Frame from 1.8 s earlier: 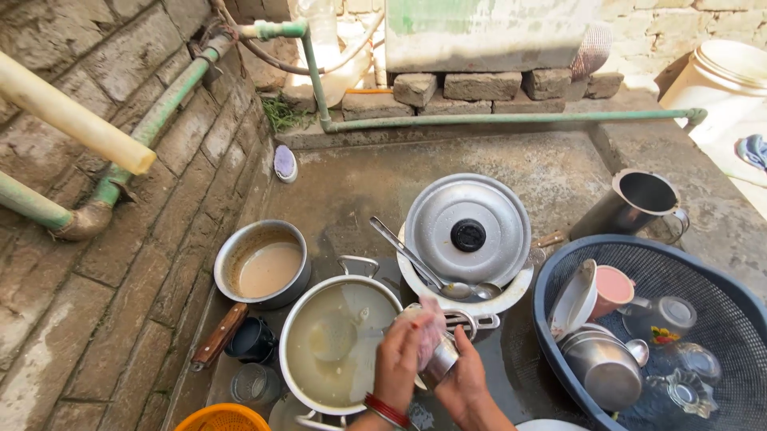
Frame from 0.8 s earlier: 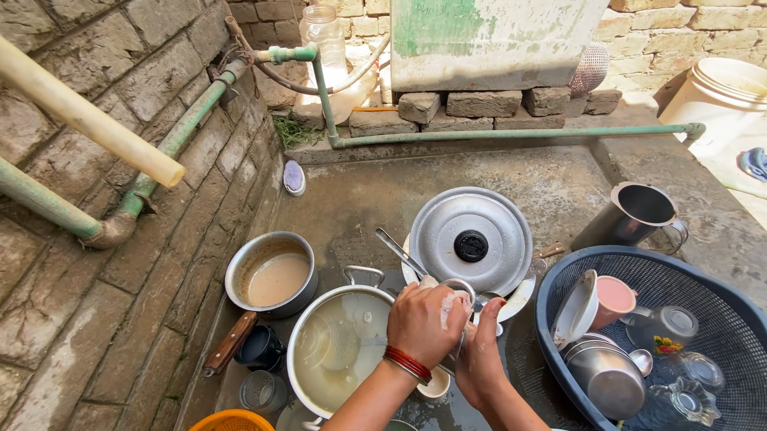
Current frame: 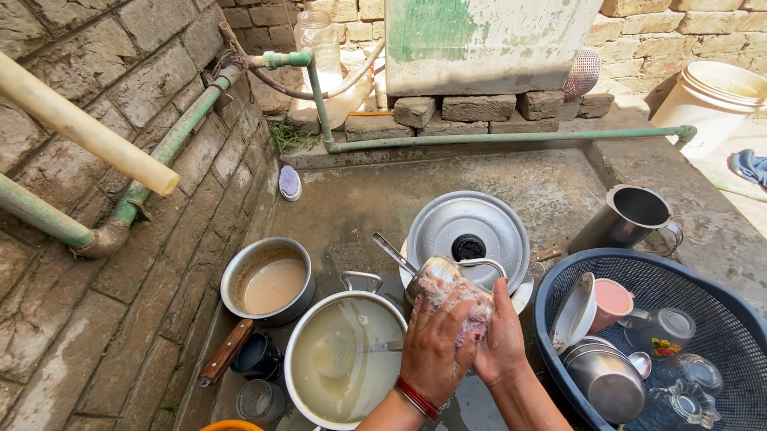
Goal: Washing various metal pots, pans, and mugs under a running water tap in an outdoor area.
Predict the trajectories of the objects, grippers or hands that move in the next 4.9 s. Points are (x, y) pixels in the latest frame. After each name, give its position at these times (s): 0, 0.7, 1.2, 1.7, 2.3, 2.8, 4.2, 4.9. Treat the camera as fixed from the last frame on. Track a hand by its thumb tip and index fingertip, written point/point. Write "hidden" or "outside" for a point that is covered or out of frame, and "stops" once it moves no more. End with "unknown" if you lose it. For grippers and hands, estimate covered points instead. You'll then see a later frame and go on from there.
small steel jug with handle: (453, 293) (444, 307) (447, 289) (449, 280) (445, 284) (450, 334) stops
pink dishcloth: (458, 304) (456, 302) (447, 301) (433, 301) (423, 317) (426, 293) (442, 303) (442, 307)
left hand: (473, 333)/(467, 299) (459, 301)/(460, 296) (462, 327)/(459, 291) (451, 320)/(438, 282) (413, 305)/(406, 274) (422, 291)/(457, 294) (446, 327)/(440, 285) (442, 309)/(447, 291)
right hand: (502, 278)/(448, 273) (483, 290)/(436, 290) (499, 273)/(446, 265) (491, 278)/(444, 267) (484, 278)/(451, 269) (493, 323)/(461, 308) (476, 312)/(460, 310) (438, 365)/(433, 355)

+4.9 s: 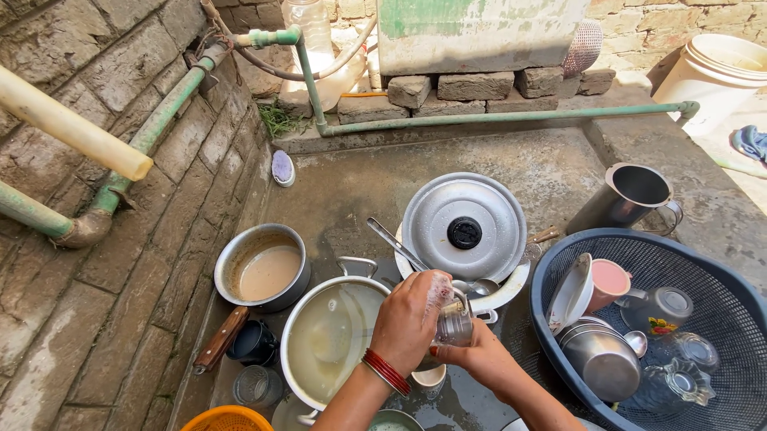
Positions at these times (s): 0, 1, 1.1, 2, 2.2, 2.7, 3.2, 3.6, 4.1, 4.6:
small steel jug with handle: (452, 321) (459, 325) (458, 328) (437, 355) (437, 354) (468, 335) (450, 320) (453, 332) (451, 339) (443, 337)
pink dishcloth: (439, 295) (433, 327) (430, 328) (404, 321) (411, 308) (421, 320) (419, 328) (419, 328) (423, 346) (417, 340)
left hand: (438, 297)/(443, 278) (451, 319)/(458, 286) (450, 316)/(456, 280) (411, 296)/(426, 273) (412, 295)/(423, 278) (431, 301)/(421, 285) (419, 297)/(427, 291) (405, 296)/(395, 265) (443, 397)/(443, 358) (432, 331)/(433, 337)
right hand: (434, 353)/(429, 342) (446, 351)/(447, 354) (443, 350)/(443, 352) (461, 320)/(448, 322) (466, 297)/(442, 299) (480, 300)/(446, 311) (473, 303)/(449, 307) (468, 310)/(438, 315) (471, 315)/(444, 323) (460, 319)/(448, 303)

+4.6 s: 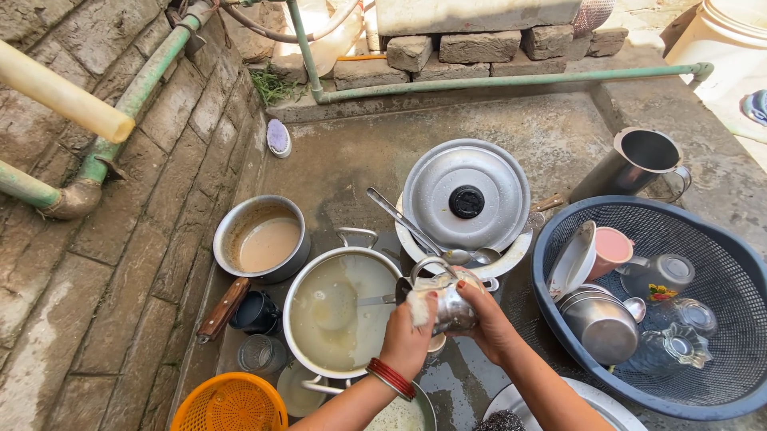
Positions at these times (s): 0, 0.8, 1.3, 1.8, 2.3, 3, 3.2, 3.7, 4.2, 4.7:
small steel jug with handle: (446, 304) (452, 311) (453, 313) (451, 316) (446, 310) (451, 334) (448, 331) (464, 328) (462, 315) (459, 316)
pink dishcloth: (419, 306) (443, 340) (434, 332) (429, 321) (438, 303) hidden hidden hidden hidden (457, 316)
left hand: (435, 298)/(436, 304) (453, 372)/(471, 317) (433, 358)/(463, 331) (425, 349)/(439, 341) (456, 308)/(451, 305) (446, 389)/(452, 360) (465, 381)/(468, 364) (470, 358)/(473, 341) (463, 341)/(466, 336) (456, 347)/(457, 342)
right hand: (463, 285)/(451, 270) (475, 281)/(455, 286) (474, 284)/(450, 283) (471, 290)/(448, 294) (474, 289)/(456, 279) (461, 296)/(441, 294) (464, 294)/(445, 292) (483, 305)/(470, 310) (489, 311)/(472, 317) (474, 327)/(478, 325)

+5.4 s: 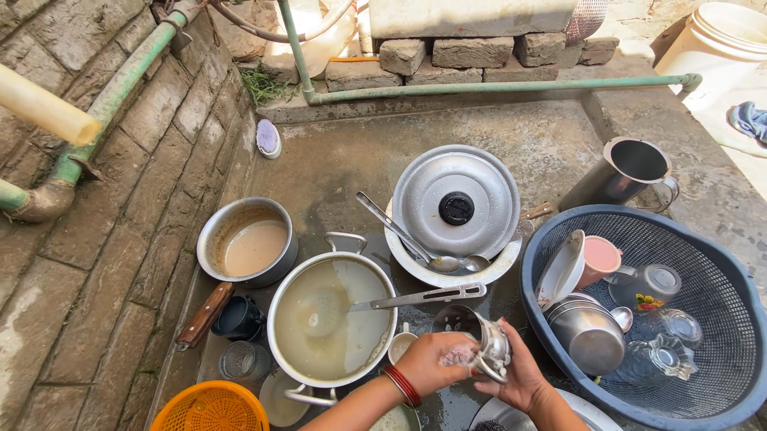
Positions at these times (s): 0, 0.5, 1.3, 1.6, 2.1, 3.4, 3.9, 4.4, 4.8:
small steel jug with handle: (472, 339) (438, 349) (426, 325) (433, 334) (423, 337) (434, 354) (474, 342) (497, 363) (500, 366)
pink dishcloth: (459, 354) hidden hidden hidden hidden hidden (448, 354) (439, 355) (450, 348)
left hand: (469, 372)/(476, 351) (431, 384)/(445, 367) (436, 360)/(444, 350) (435, 326)/(444, 322) (434, 310)/(445, 311) (454, 349)/(456, 346) (450, 345)/(460, 339) (444, 346)/(441, 336) (450, 336)/(452, 327)
right hand: (505, 320)/(473, 343) (455, 318)/(432, 331) (447, 292)/(419, 284) (449, 289)/(422, 295) (437, 295)/(420, 295) (442, 313)/(424, 317) (495, 311)/(466, 315) (499, 313)/(451, 327) (490, 321)/(460, 333)

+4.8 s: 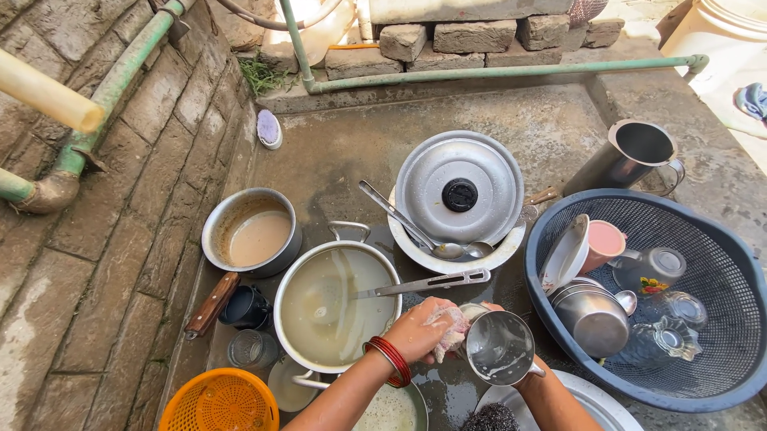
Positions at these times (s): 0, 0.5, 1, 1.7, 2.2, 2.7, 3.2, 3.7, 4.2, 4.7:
small steel jug with handle: (499, 345) (480, 329) (473, 313) (450, 311) (415, 311) (413, 312) (438, 331) stops
pink dishcloth: (449, 329) (438, 326) (435, 325) (361, 308) (284, 323) (274, 347) (251, 343) (358, 332) (387, 332) (405, 326)
clear glass jar: (251, 350) (251, 350) (251, 350) (251, 350) (251, 350) (251, 350) (263, 346) (376, 317) (418, 330) (423, 333)
left hand: (449, 317)/(452, 309) (440, 317)/(445, 312) (434, 316)/(438, 308) (350, 278)/(364, 291) (288, 310)/(295, 301) (274, 359)/(269, 354) (242, 332)/(241, 328) (346, 333)/(363, 310) (399, 325)/(398, 300) (427, 381)/(416, 338)
right hand: (489, 303)/(459, 315) (490, 328)/(474, 340) (494, 303)/(471, 325) (485, 309)/(480, 299) (460, 315)/(454, 299) (444, 323)/(435, 315) (439, 318)/(429, 312) (410, 289)/(373, 305) (431, 296)/(405, 307) (429, 299)/(405, 314)

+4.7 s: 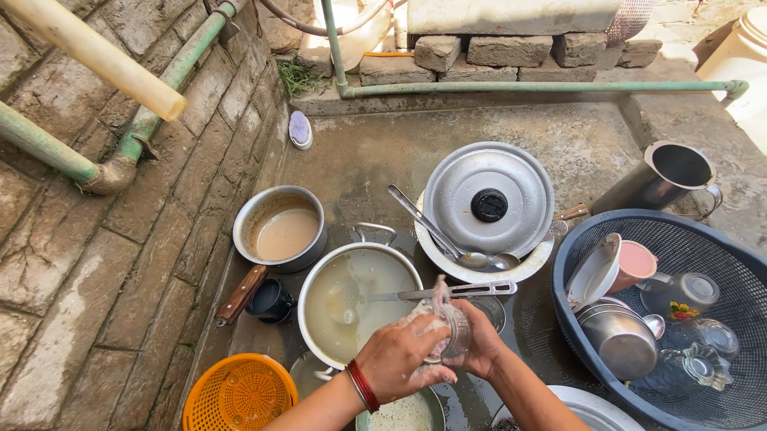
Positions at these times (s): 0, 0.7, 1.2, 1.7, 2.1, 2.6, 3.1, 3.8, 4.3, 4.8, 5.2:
pink dishcloth: (434, 321) (437, 332) (444, 319) (448, 319) (457, 292) (452, 293) (451, 309) (451, 294) (457, 314) (460, 305) (451, 313)
clear glass jar: (448, 330) (448, 329) (451, 317) (456, 313) (461, 290) (459, 290) (458, 306) (457, 300) (462, 310) stops
left hand: (453, 376)/(444, 333) (431, 364)/(446, 350) (468, 339)/(446, 318) (446, 340)/(452, 336) (474, 326)/(477, 295) (455, 318)/(463, 299) (455, 328)/(469, 316) (483, 298)/(470, 292) (457, 339)/(467, 328) (479, 326)/(478, 304) (432, 269)/(446, 285)
right hand: (453, 299)/(429, 312) (454, 295)/(438, 304) (458, 284)/(443, 296) (458, 282)/(451, 289) (471, 260)/(461, 264) (467, 259)/(453, 270) (459, 274)/(452, 281) (471, 273)/(460, 277) (467, 277)/(454, 286) (477, 277)/(466, 280) (476, 286)/(441, 290)

